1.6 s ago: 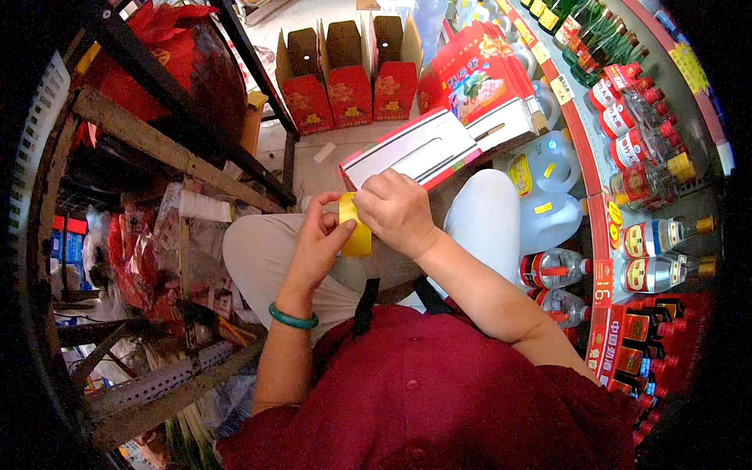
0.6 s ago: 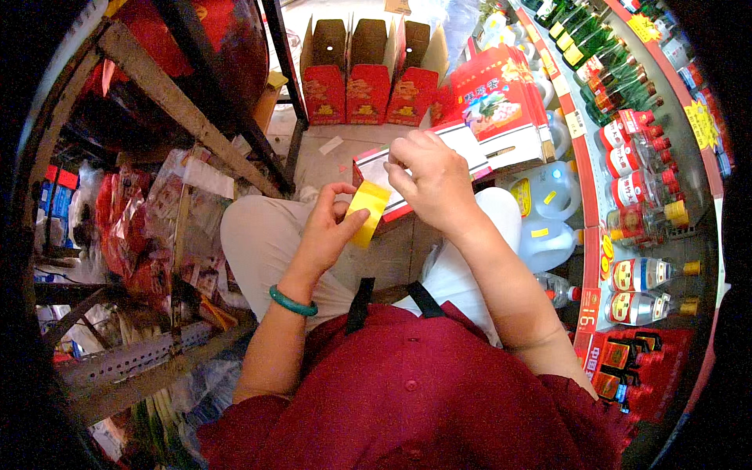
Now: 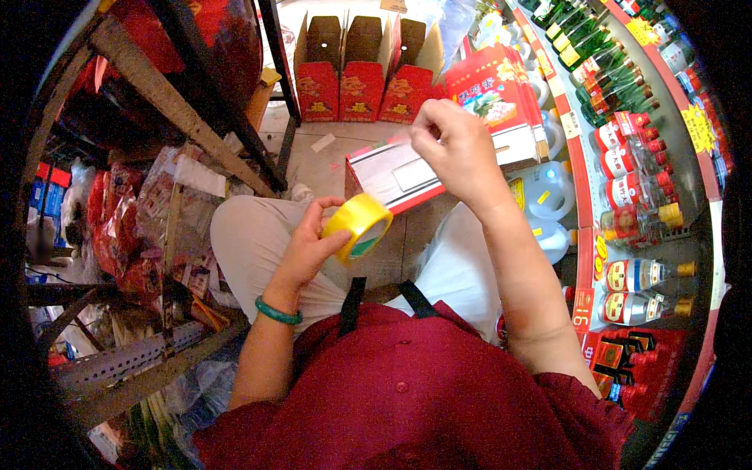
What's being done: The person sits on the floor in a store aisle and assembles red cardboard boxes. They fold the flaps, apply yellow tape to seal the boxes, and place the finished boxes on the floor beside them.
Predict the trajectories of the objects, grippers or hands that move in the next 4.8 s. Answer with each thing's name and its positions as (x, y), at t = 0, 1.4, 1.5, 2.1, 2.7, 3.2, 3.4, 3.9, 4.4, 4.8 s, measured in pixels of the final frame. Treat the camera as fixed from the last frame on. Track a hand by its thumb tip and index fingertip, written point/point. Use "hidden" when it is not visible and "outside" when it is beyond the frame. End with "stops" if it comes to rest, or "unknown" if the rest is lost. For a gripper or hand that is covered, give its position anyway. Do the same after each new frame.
yellow tape roll: (357, 228) (331, 259) stops
left hand: (351, 233)/(343, 203) (329, 246)/(328, 231) (329, 246)/(328, 230) (327, 248)/(327, 230) (327, 251)/(327, 233) (327, 250)/(326, 232) (328, 249)/(327, 232) (329, 250)/(328, 234) stops
right hand: (418, 131)/(428, 132) (496, 209)/(490, 213) (499, 213)/(493, 217) (495, 162)/(492, 167) (462, 163)/(467, 162) (464, 161)/(473, 158) (465, 160)/(476, 156) (460, 160)/(470, 157) (441, 152)/(443, 160) (364, 226)/(349, 245)

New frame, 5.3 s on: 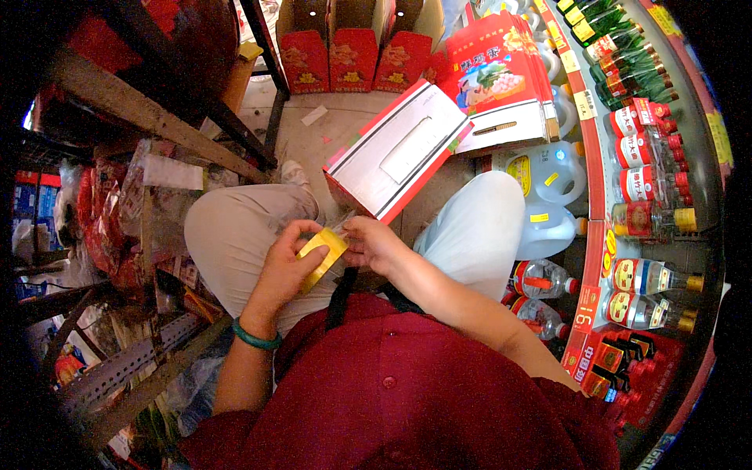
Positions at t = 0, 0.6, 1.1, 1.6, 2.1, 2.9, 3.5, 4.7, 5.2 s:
yellow tape roll: (321, 258) (339, 265) (338, 288) (344, 302) (348, 306) (349, 282) (361, 275) (353, 248) (353, 246)
left hand: (326, 248)/(321, 231) (347, 257)/(341, 238) (348, 278)/(341, 256) (353, 301)/(346, 275) (352, 312)/(350, 279) (352, 263)/(345, 246) (358, 254)/(347, 239) (351, 224)/(350, 227) (352, 225)/(350, 226)
right hand: (346, 219)/(343, 226) (365, 221)/(360, 230) (375, 244)/(369, 255) (405, 220)/(395, 227) (374, 237)/(371, 241) (419, 164)/(415, 165) (478, 95)/(475, 96) (412, 58)/(416, 61) (404, 80)/(407, 85)

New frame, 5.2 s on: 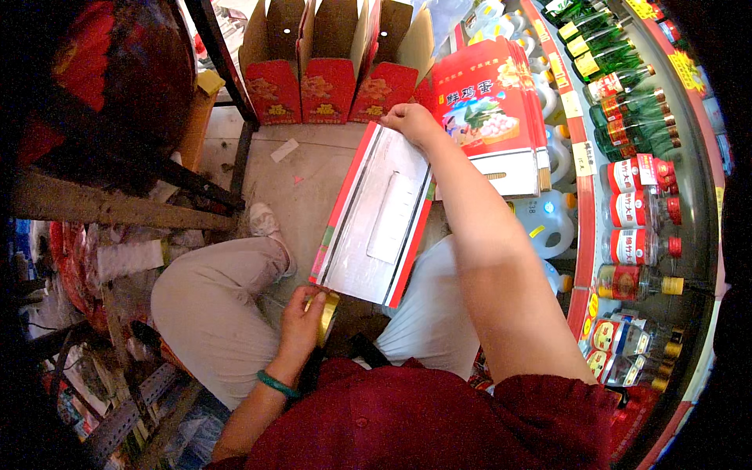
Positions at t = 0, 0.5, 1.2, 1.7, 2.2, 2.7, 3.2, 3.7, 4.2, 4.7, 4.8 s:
yellow tape roll: (324, 317) (326, 315) (335, 306) (335, 305) (326, 305) (331, 307) (334, 309) (338, 294) (333, 300) stops
left hand: (323, 296)/(321, 295) (325, 292)/(323, 289) (331, 285)/(328, 282) (330, 281)/(327, 277) (319, 277)/(317, 275) (333, 288)/(330, 281) (337, 288)/(335, 283) (336, 273)/(338, 269) (331, 275)/(335, 271) stops
right hand: (382, 122)/(386, 126) (391, 132)/(393, 134) (376, 146)/(382, 128) (344, 188)/(363, 151) (315, 209)/(320, 178) (313, 252)/(312, 224) (323, 252)/(322, 230) (329, 255)/(328, 229) (351, 287)/(344, 253) (598, 276)/(598, 272) (605, 272)/(604, 268)

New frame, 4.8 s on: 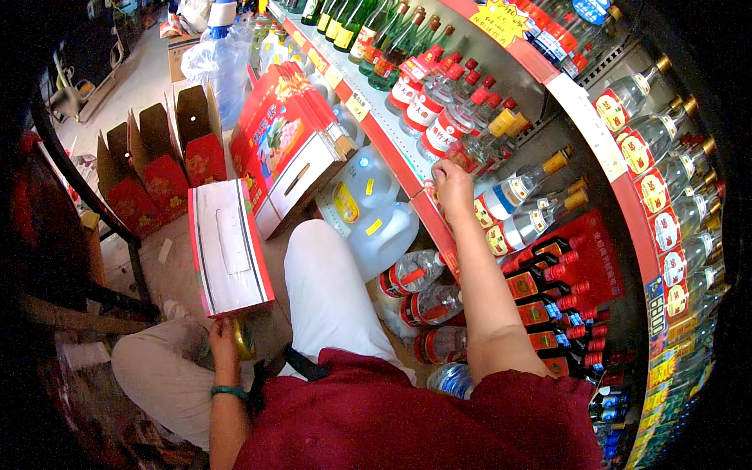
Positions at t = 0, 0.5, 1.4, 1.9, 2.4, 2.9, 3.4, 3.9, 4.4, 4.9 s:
teal utility knife: hidden hidden (420, 118) (269, 304) (256, 314) hidden hidden hidden hidden (241, 292)
left hand: (227, 318)/(231, 318) (224, 320)/(227, 320) (232, 318)/(233, 318) (234, 317)/(236, 315) (239, 318)/(239, 314) stops
right hand: (435, 169)/(434, 168) (411, 160)/(412, 156) (404, 131)/(411, 129) (260, 318)/(253, 304) (249, 326)/(246, 316) (242, 321)/(236, 315) (240, 318)/(239, 314) (240, 319)/(238, 316) (261, 313)/(257, 308) (240, 308)/(232, 294)

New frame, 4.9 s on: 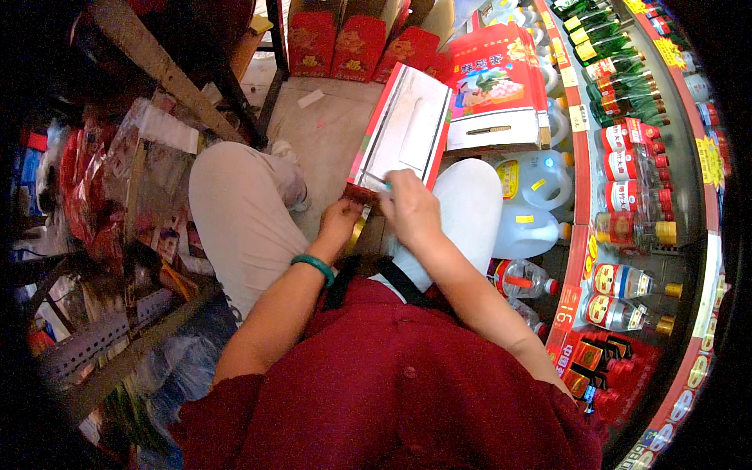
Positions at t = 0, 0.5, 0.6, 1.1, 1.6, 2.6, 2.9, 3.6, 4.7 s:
yellow tape roll: (357, 227) (346, 238) (347, 238) (338, 236) (335, 233) (339, 234) (315, 210) (294, 142) (287, 151)
red cardboard box with white bottom: (401, 133) (401, 133) (401, 133) (401, 133) (401, 133) (401, 133) (400, 138) (339, 139) (344, 108)
teal utility knife: (380, 182) (359, 178) (359, 175) (358, 180) (566, 161) hidden hidden (581, 207) hidden
left hand: (360, 207)/(358, 209) (354, 210)/(352, 215) (355, 211)/(354, 216) (347, 213)/(345, 215) (341, 215)/(342, 216) (344, 212)/(343, 219) (309, 185)/(311, 189) (293, 119)/(290, 124) (279, 123)/(283, 127)
right hand: (386, 197)/(391, 180) (363, 192)/(361, 161) (359, 194)/(362, 159) (373, 199)/(360, 167) (578, 172)/(585, 165) (465, 149)/(471, 136) (426, 138)/(435, 128) (386, 176)/(383, 187) (409, 162)/(405, 168)

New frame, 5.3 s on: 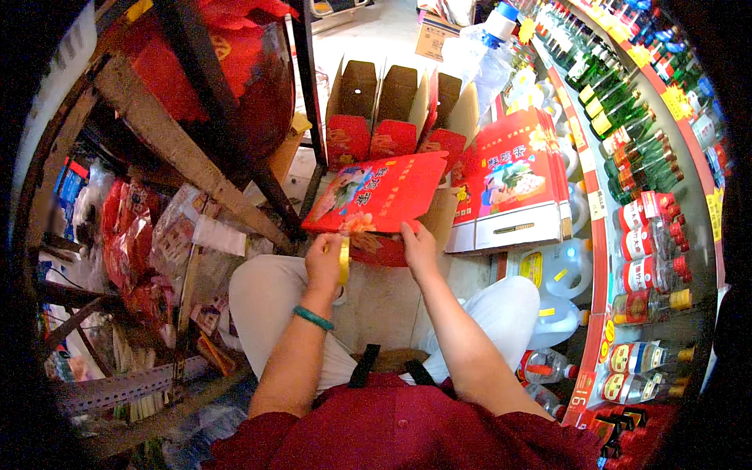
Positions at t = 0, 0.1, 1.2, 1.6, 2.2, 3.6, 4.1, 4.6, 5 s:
yellow tape roll: (343, 260) (345, 261) (363, 277) (357, 280) (359, 279) (377, 281) (378, 280) (377, 281) (383, 279)
red cardboard box with white bottom: (378, 208) (376, 206) (348, 183) (329, 181) stops
left hand: (337, 236)/(340, 242) (340, 237)/(342, 242) (366, 257)/(363, 261) (360, 260)/(358, 263) (365, 256)/(365, 260) (384, 257)/(382, 263) (383, 258)/(382, 266) (383, 259)/(381, 266) (389, 260)/(386, 267)
right hand: (402, 224)/(399, 222) (392, 218)/(392, 215) (379, 202)/(382, 199) (350, 205)/(353, 200) (468, 213)/(473, 207) (542, 210)/(549, 210) (542, 207)/(549, 204) (547, 195)/(550, 194) (542, 188)/(552, 189)

